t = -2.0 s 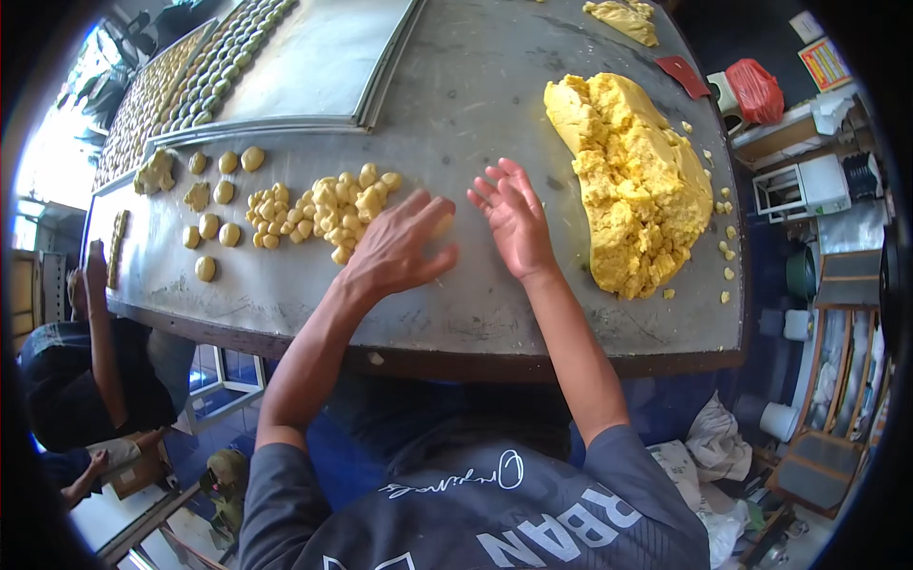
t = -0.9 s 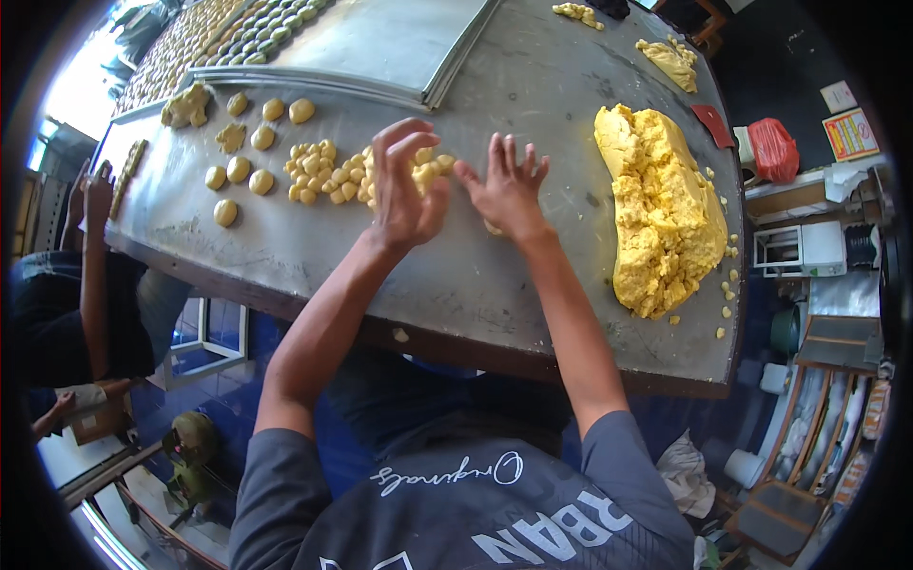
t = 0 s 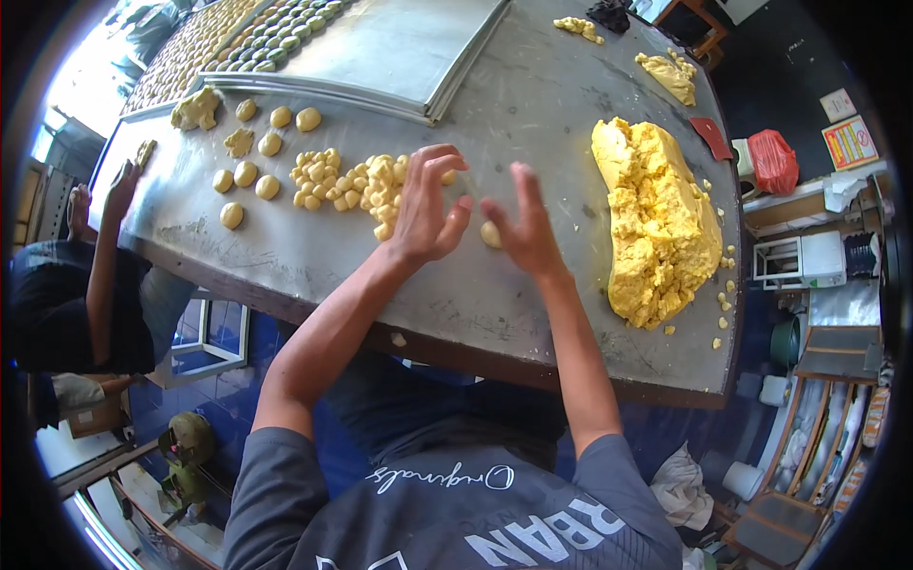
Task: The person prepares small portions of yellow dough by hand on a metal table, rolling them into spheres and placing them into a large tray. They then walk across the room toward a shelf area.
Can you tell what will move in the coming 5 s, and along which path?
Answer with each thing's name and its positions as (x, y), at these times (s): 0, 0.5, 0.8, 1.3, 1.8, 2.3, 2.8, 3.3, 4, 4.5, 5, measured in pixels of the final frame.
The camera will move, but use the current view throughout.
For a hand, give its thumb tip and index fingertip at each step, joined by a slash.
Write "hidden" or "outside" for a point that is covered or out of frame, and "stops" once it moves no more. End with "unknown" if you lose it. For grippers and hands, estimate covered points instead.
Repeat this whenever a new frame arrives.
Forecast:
smooth pale dough ball: (491, 234) hidden hidden hidden hidden hidden hidden hidden (551, 205) (527, 213) (531, 226)
left hand: (464, 201)/(462, 161) (453, 194)/(444, 163) (455, 199)/(443, 166) (446, 196)/(431, 166) (437, 195)/(425, 165) (437, 199)/(423, 172) (442, 194)/(414, 162) (441, 195)/(423, 168) (537, 204)/(541, 201) (538, 224)/(537, 224) (541, 237)/(539, 236)
right hand: (479, 206)/(504, 168) (457, 244)/(473, 207) (452, 242)/(468, 199) (455, 245)/(468, 204) (451, 241)/(472, 195) (449, 241)/(468, 199) (437, 233)/(451, 197) (445, 235)/(455, 195) (529, 218)/(557, 182) (516, 239)/(537, 201) (515, 240)/(530, 203)

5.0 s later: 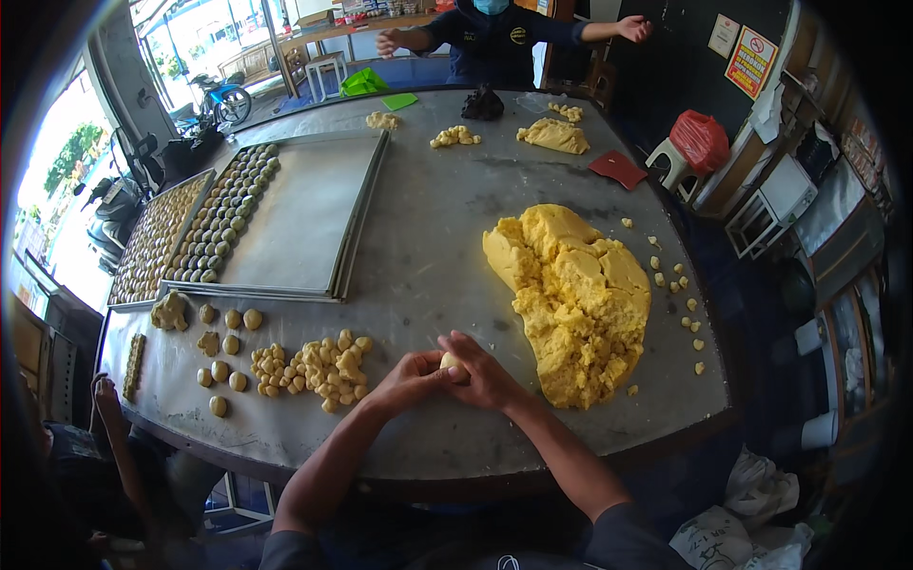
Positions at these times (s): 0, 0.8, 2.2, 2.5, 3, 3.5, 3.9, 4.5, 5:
right hand: (443, 379)/(444, 343) (445, 381)/(443, 342) (443, 381)/(441, 339) (445, 384)/(446, 338) (446, 382)/(445, 342) (446, 382)/(451, 331) (448, 380)/(452, 325) (445, 380)/(450, 326) (445, 385)/(443, 329)

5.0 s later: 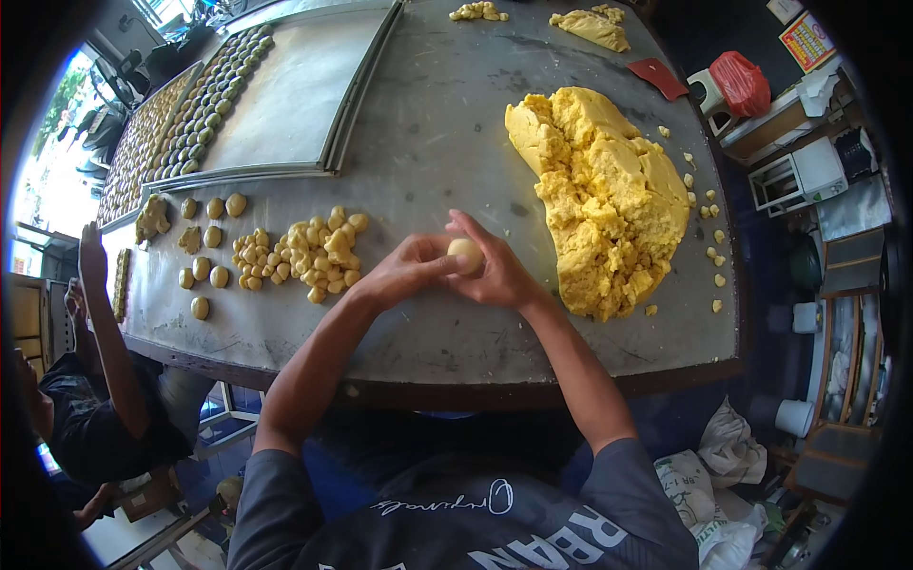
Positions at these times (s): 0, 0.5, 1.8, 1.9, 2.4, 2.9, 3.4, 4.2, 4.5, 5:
left hand: (466, 260)/(472, 263) (466, 265)/(476, 258) (471, 251)/(480, 255) (473, 250)/(484, 255) (474, 254)/(485, 251) (478, 263)/(487, 258) (477, 265)/(486, 261) (474, 262)/(485, 261) (475, 263)/(488, 259) (475, 262)/(488, 252)
right hand: (449, 273)/(452, 208) (448, 272)/(453, 208) (455, 272)/(458, 221) (455, 270)/(458, 219) (456, 261)/(466, 214) stops

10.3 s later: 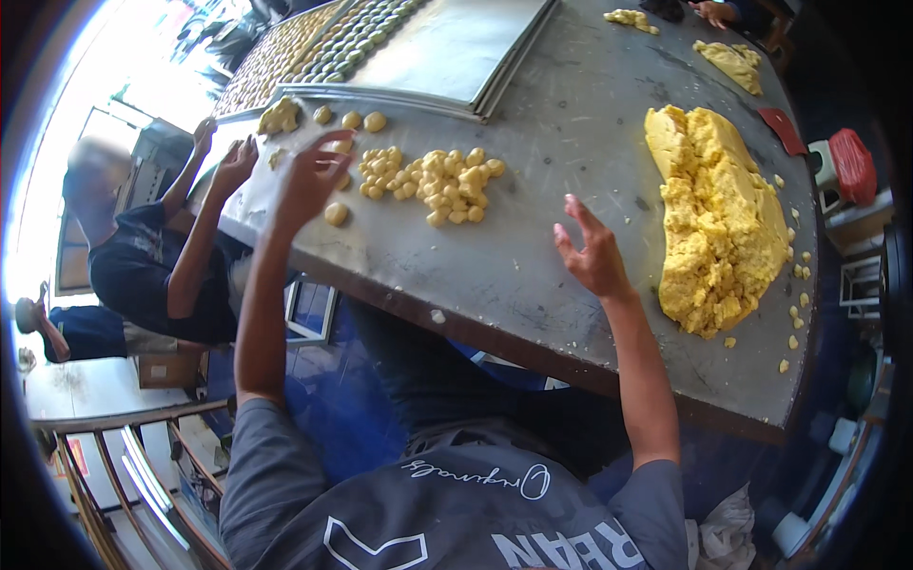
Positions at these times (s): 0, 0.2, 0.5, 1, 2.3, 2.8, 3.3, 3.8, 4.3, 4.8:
left hand: (349, 158)/(349, 137) (436, 178)/(438, 153) (460, 162)/(463, 150) (479, 151)/(476, 148) (547, 222)/(556, 211) (567, 100)/(559, 56) (602, 158)/(605, 111) (599, 169)/(598, 142) (612, 178)/(603, 145) (587, 166)/(577, 138)
right hand: (560, 228)/(566, 195) (565, 224)/(567, 199) (565, 224)/(563, 205) (560, 223)/(558, 206) (601, 199)/(604, 188) (612, 202)/(617, 185) (624, 196)/(637, 177) (630, 195)/(648, 178) (629, 197)/(654, 178) (623, 197)/(641, 182)

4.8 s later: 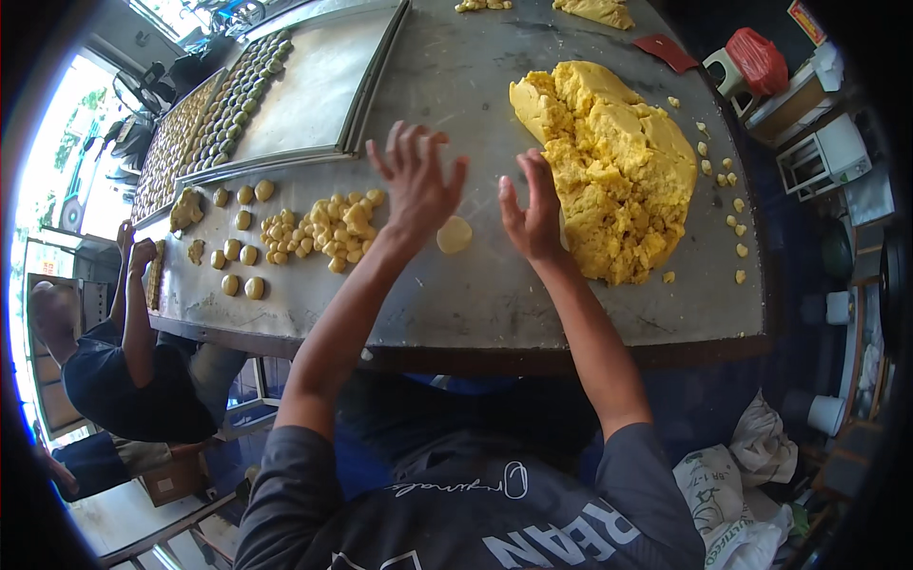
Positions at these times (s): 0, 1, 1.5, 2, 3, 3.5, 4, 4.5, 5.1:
small pale dough piece: (454, 235) (437, 241) (429, 242) (409, 239) (418, 236) (427, 244) (427, 248) (438, 260) (420, 248)
pinch of crumbly yellow dough: hidden hidden hidden hidden hidden hidden hidden (523, 189) (478, 221)
left hand: (459, 164)/(440, 141) (406, 186)/(409, 174) (433, 202)/(429, 186) (471, 235)/(465, 229) (472, 231)/(453, 241) (479, 238)/(462, 245) (479, 243)/(461, 249) (485, 253)/(465, 256) (472, 235)/(452, 242)
right hand: (501, 181)/(514, 158) (460, 230)/(448, 200) (462, 224)/(452, 183) (439, 224)/(431, 185) (506, 155)/(531, 113) (563, 197)/(564, 171) (574, 188)/(572, 176) (518, 188)/(519, 176) (486, 225)/(494, 194)

